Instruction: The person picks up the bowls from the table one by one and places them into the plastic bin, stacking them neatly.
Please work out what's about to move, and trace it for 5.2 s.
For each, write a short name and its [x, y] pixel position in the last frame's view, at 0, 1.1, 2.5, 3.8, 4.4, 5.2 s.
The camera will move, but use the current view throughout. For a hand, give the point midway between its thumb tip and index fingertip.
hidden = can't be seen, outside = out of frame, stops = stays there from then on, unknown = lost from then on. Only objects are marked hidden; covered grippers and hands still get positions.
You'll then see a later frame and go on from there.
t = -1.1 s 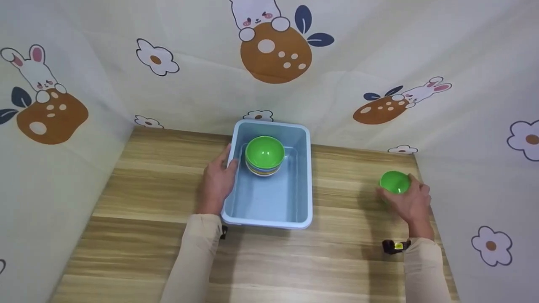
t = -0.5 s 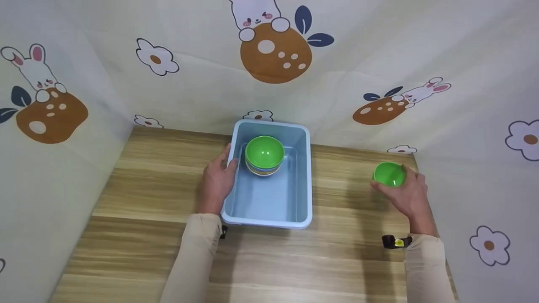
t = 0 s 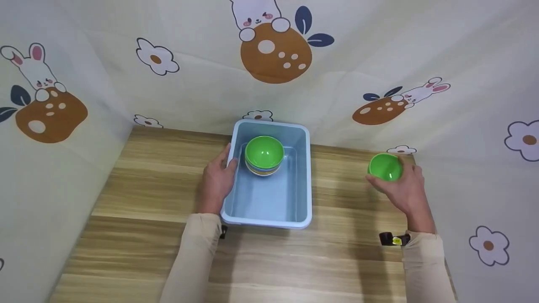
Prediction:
small green plastic bowl: [385, 167] [372, 152] [319, 139] [286, 138] [274, 140] [268, 137]
right hand: [381, 167] [369, 150] [314, 140] [281, 140] [270, 142] [264, 139]

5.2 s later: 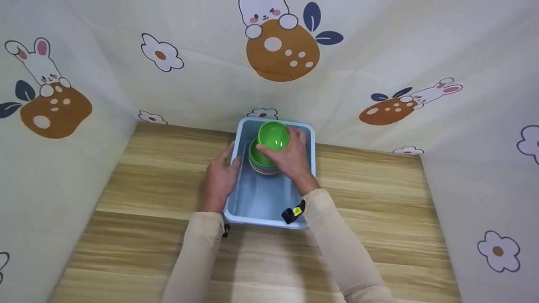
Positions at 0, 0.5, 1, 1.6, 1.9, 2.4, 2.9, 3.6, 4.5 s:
small green plastic bowl: [273, 136] [269, 136] [269, 138] [268, 140] [268, 142] [266, 143] [265, 146] stops
right hand: [269, 138] [265, 137] [263, 139] [263, 142] [264, 143] [260, 146] [260, 149] [260, 148] [275, 138]

